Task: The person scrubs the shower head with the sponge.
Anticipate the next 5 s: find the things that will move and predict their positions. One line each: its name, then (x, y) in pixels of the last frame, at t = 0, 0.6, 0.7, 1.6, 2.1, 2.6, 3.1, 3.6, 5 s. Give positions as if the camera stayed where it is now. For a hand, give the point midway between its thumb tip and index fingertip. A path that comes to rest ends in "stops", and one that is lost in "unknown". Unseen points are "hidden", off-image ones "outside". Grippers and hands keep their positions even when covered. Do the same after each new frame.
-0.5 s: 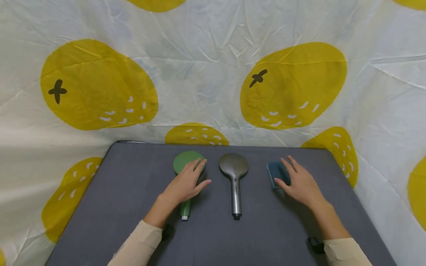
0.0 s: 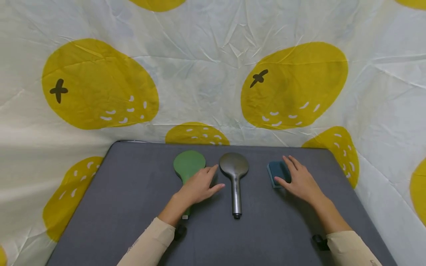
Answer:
silver-gray shower head: (234, 174) (234, 174) (234, 174) (235, 173) (233, 173) (233, 173) (233, 171) (228, 161) (224, 140)
blue sponge: (278, 174) (278, 174) (278, 174) (278, 174) (278, 172) (277, 171) (277, 169) (273, 159) (218, 157)
left hand: (225, 176) (235, 183) (236, 184) (242, 191) (239, 188) (239, 188) (240, 187) (234, 180) (228, 177)
right hand: (285, 168) (289, 169) (290, 168) (291, 169) (284, 169) (284, 172) (285, 172) (282, 161) (228, 165)

